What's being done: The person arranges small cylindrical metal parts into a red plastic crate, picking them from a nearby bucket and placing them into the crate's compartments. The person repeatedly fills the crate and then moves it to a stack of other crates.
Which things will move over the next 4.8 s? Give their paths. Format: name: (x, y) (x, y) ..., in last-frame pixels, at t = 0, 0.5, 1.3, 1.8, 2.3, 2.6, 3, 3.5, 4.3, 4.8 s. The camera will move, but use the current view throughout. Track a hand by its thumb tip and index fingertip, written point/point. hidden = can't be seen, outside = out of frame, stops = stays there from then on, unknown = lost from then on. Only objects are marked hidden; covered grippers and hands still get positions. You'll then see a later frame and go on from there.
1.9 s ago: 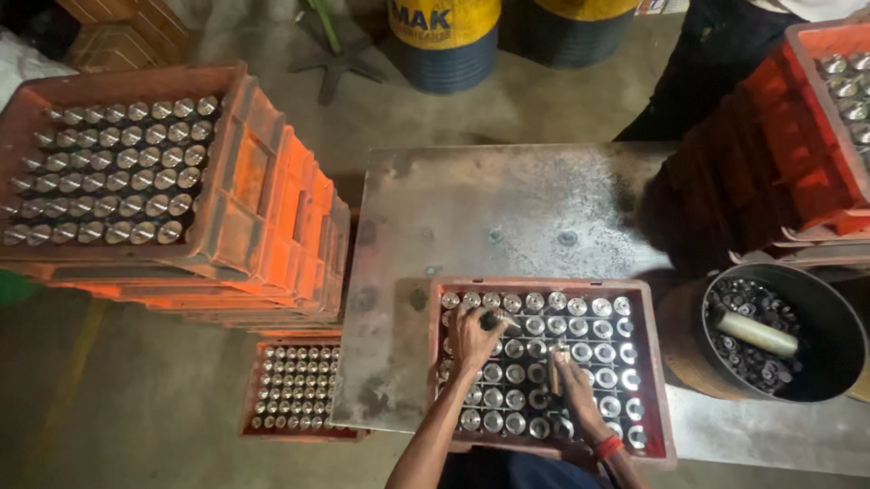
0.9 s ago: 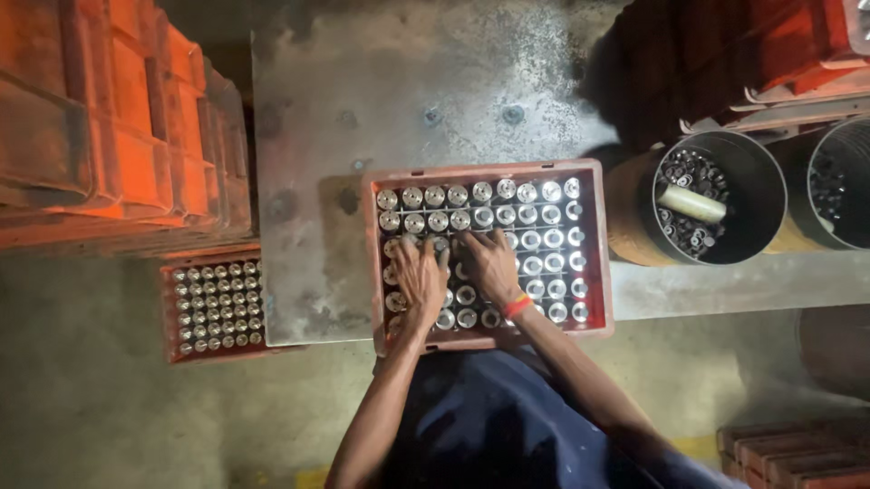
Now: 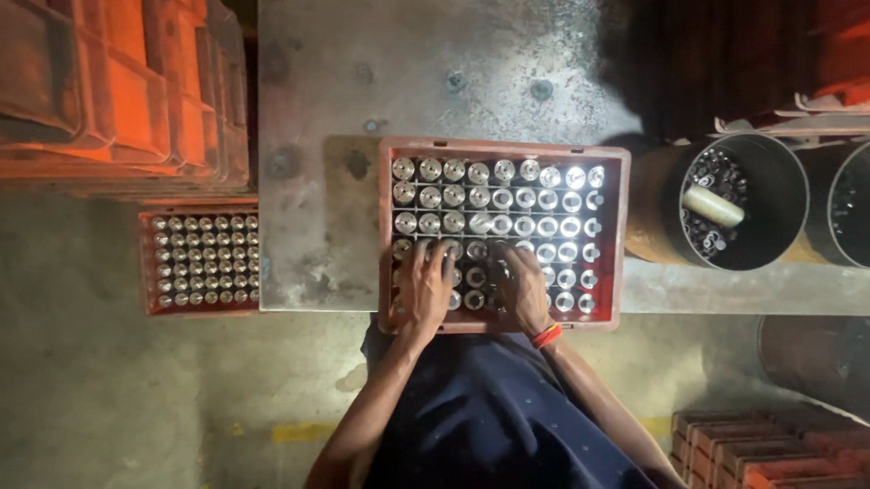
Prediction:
steel cylinder: (477, 250) (515, 266) (477, 249) stops
steel cylinder: hidden hidden (478, 275) (514, 284) (476, 275) stops
steel cylinder: (474, 299) (474, 299) (474, 299) (474, 299) (479, 301) (522, 311) (492, 304) hidden hidden hidden
steel cylinder: (503, 198) (503, 198) (503, 198) (503, 198) (503, 198) (503, 198) (503, 198) (503, 198) (491, 212) (492, 197)
steel cylinder: (525, 198) (525, 198) (525, 198) (525, 198) (525, 198) (525, 198) (525, 198) (525, 198) (531, 215) (518, 197)
steel cylinder: (502, 224) (502, 224) (502, 224) (502, 224) (502, 224) (502, 224) (502, 224) hidden hidden (483, 218)
left hand: (453, 258)/(449, 246) (442, 249)/(430, 243) (460, 284)/(448, 269) (461, 283)/(446, 272) (448, 309)/(460, 285) (459, 316)/(452, 302) (457, 319)/(459, 293) (493, 221)/(482, 205) (486, 223)/(476, 195) (489, 221)/(473, 207)
right hand: (490, 261)/(492, 241) (541, 252)/(537, 247) (477, 283)/(474, 270) (498, 293)/(505, 272) (479, 322)/(474, 295) (513, 317)/(515, 301) (489, 325)/(485, 291) (527, 210)/(532, 193) (515, 224)/(527, 200) (503, 223)/(507, 214)

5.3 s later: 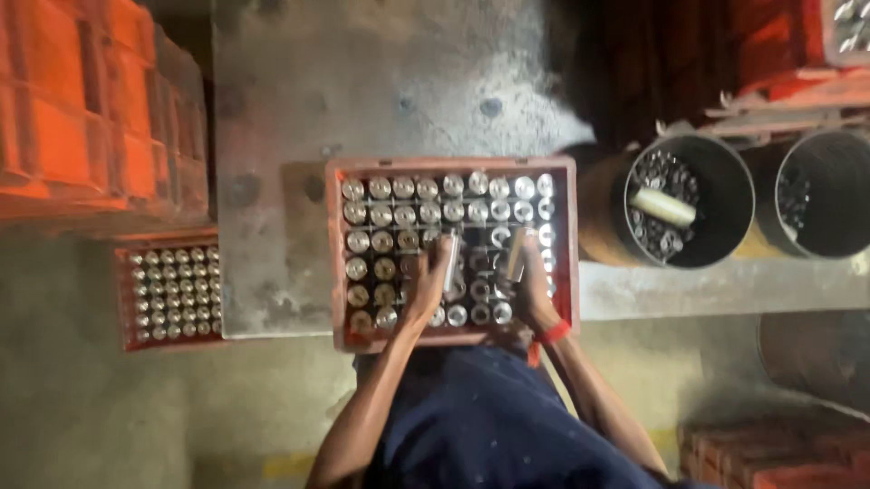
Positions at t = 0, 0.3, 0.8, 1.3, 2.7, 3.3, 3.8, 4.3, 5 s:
steel cylinder: (447, 262) (451, 238) (453, 240) (453, 240) (453, 240) (453, 240) hidden hidden hidden
steel cylinder: (515, 257) (479, 232) (476, 237) (476, 237) (476, 237) (476, 237) hidden hidden hidden
steel cylinder: hidden hidden (501, 268) (476, 268) (478, 262) (478, 262) hidden hidden hidden
steel cylinder: hidden hidden (477, 316) (477, 316) (479, 314) (500, 316) (475, 315) hidden hidden
steel cylinder: hidden (522, 211) (522, 211) (522, 211) (522, 211) (522, 211) (522, 212) (568, 217) (516, 209)
left hand: (453, 240)/(442, 220) (453, 263)/(455, 247) (450, 275)/(436, 262) (452, 294)/(459, 271) (448, 321)/(459, 303) (466, 330)/(456, 310) (488, 229)/(478, 216) (478, 191)/(473, 191) (490, 240)/(477, 224)
right hand: (499, 253)/(508, 236) (493, 265)/(490, 239) (495, 273)/(507, 255) (486, 295)/(481, 263) (483, 324)/(471, 305) (497, 329)/(497, 302) (523, 226)/(529, 216) (584, 199)/(581, 194) (509, 240)/(510, 223)

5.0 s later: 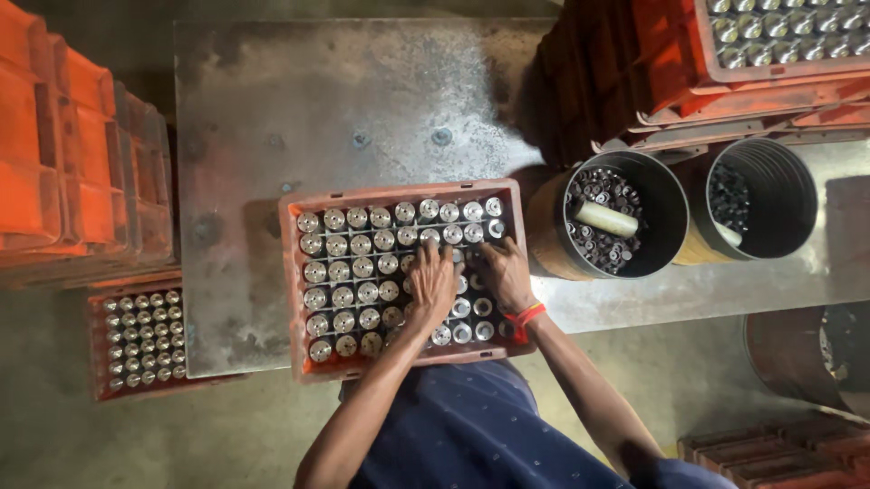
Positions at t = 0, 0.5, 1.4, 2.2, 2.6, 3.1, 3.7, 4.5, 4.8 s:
steel cylinder: (478, 254) (505, 268) (477, 257) (477, 257) (477, 257) (477, 257) (477, 257) hidden hidden
steel cylinder: hidden hidden (527, 283) (482, 282) (482, 282) (482, 282) (482, 282) hidden hidden
steel cylinder: hidden hidden hidden (481, 308) (506, 317) (484, 309) (484, 309) hidden hidden
steel cylinder: hidden hidden hidden (483, 333) (483, 333) (487, 332) (543, 322) (493, 330) (493, 330)
steel cylinder: hidden hidden hidden hidden hidden hidden (506, 305) (473, 317) (461, 321)
steel cylinder: hidden hidden hidden hidden hidden hidden (508, 329) (528, 320) (546, 323)
left hand: (459, 264)/(445, 249) (461, 261)/(444, 251) (438, 270)/(467, 273) (459, 314)/(447, 304) (471, 319)/(455, 294) (467, 341)/(478, 318) (456, 344)/(467, 321) (469, 340)/(470, 329) (456, 294)/(482, 311)
right hand: (476, 262)/(475, 246) (488, 265)/(503, 238) (527, 271)/(528, 258) (487, 325)/(482, 307) (503, 319)/(511, 291) (487, 347)/(490, 329) (541, 318)/(530, 310) (544, 333)/(534, 312) (549, 325)/(551, 297)

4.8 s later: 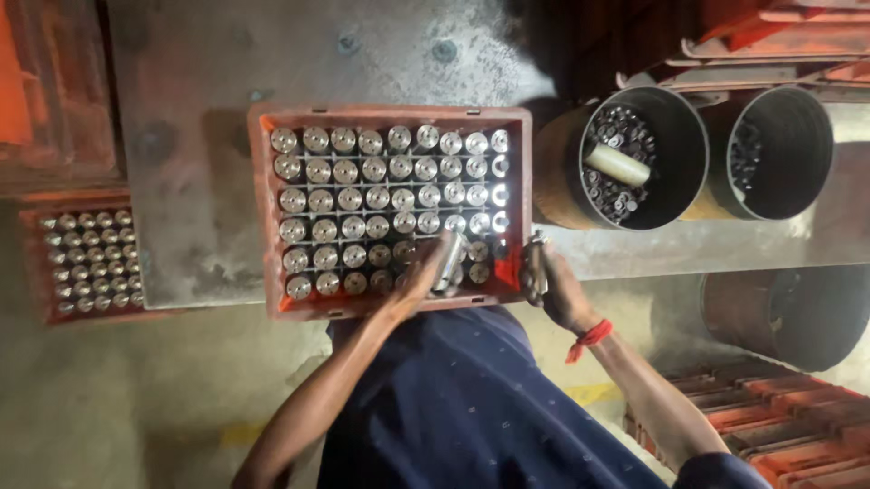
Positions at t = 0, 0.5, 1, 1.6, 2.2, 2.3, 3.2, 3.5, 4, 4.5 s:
steel cylinder: (447, 262) (469, 254) hidden hidden hidden hidden hidden hidden hidden hidden
steel cylinder: (536, 269) (507, 276) hidden hidden hidden hidden hidden hidden hidden hidden
steel cylinder: hidden (494, 196) (494, 196) (482, 222) hidden hidden (493, 192) (493, 192) hidden hidden
steel cylinder: hidden (495, 224) (498, 243) (502, 267) hidden hidden hidden hidden hidden hidden
left hand: (446, 234)/(469, 253) (461, 274)/(469, 260) (504, 222)/(488, 207) (491, 217)/(488, 204) (486, 172)/(472, 149) (493, 172)/(477, 153) (455, 172)/(461, 167) (415, 184)/(417, 176) (426, 194)/(426, 177) (434, 175)/(440, 165)
right hand: (539, 271)/(543, 243) (499, 294)/(491, 274) (491, 260)/(495, 239) (493, 281)/(505, 251) (490, 198)/(495, 175) (480, 192)/(485, 174) (482, 238)/(503, 204) (476, 247)/(494, 214) (476, 265)/(463, 237) (472, 213)/(466, 181)

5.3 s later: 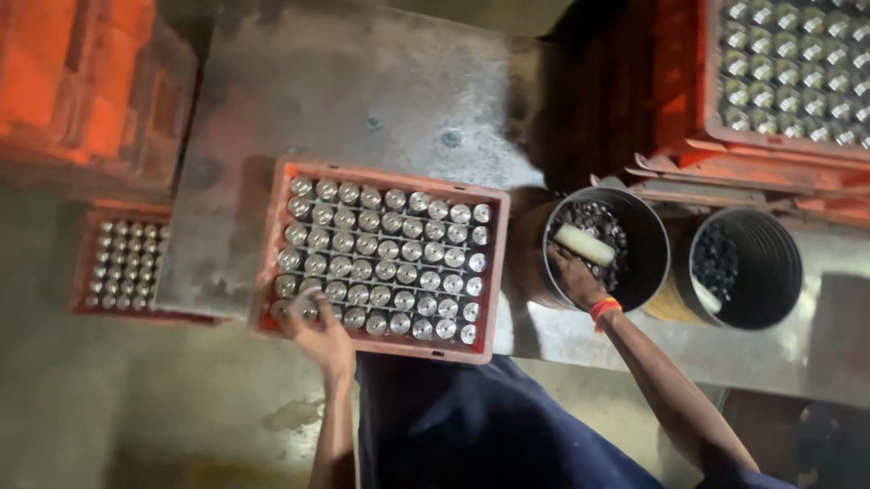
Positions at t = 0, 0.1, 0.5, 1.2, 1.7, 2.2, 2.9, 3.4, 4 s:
handful of small dark caps: hidden hidden (582, 244) (574, 256) (333, 323) (291, 333) (321, 331) (305, 331) (312, 317)
left hand: (320, 297)/(313, 292) (291, 309)/(282, 304) (294, 321)/(282, 316) (307, 322)/(300, 315) (337, 310)/(362, 299) (275, 322)/(290, 318) (308, 308)/(329, 296) (294, 308)/(307, 308) (300, 292)/(314, 293)
right hand: (549, 268)/(538, 235) (554, 261)/(540, 233) (575, 241)/(567, 239) (573, 232)/(566, 239) (294, 314)/(297, 304) (327, 327)/(326, 316) (328, 315)/(331, 308) (334, 295)/(326, 283) (347, 270)/(339, 263)

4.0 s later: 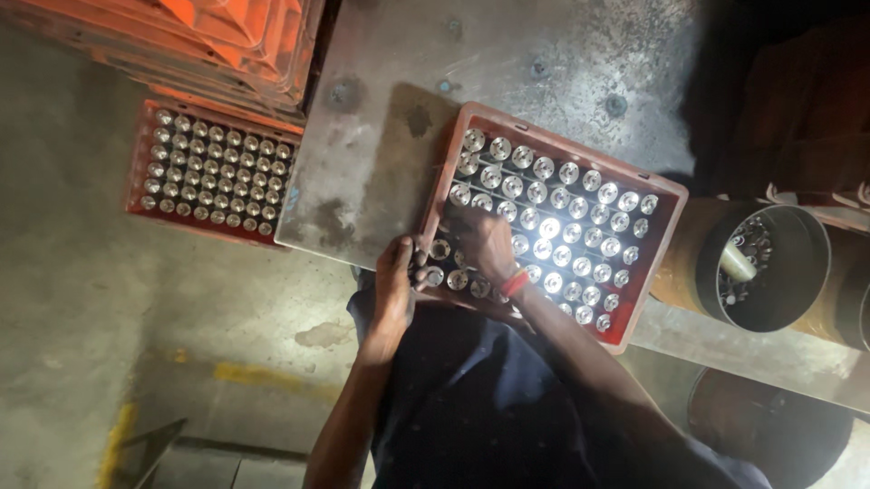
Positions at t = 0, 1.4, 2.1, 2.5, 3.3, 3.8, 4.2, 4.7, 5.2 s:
handful of small dark caps: (416, 268) (421, 247) (413, 247) (415, 248) (414, 284) (441, 292) (423, 278) (439, 257) (446, 250)
left hand: (406, 240)/(419, 243) (405, 220)/(419, 225) (402, 215)/(417, 223) (400, 225)/(421, 223) (399, 261)/(412, 266) (449, 273)/(458, 268) (419, 256)/(426, 253) (439, 240)/(443, 232) (448, 249)/(449, 232)
right hand: (455, 225)/(449, 215) (480, 182)/(477, 168) (471, 178)/(476, 169) (473, 124)/(478, 115) (446, 287)/(455, 277) (462, 280)/(458, 269) (453, 262)/(459, 244) (479, 243)/(478, 225) (465, 249)/(458, 233)

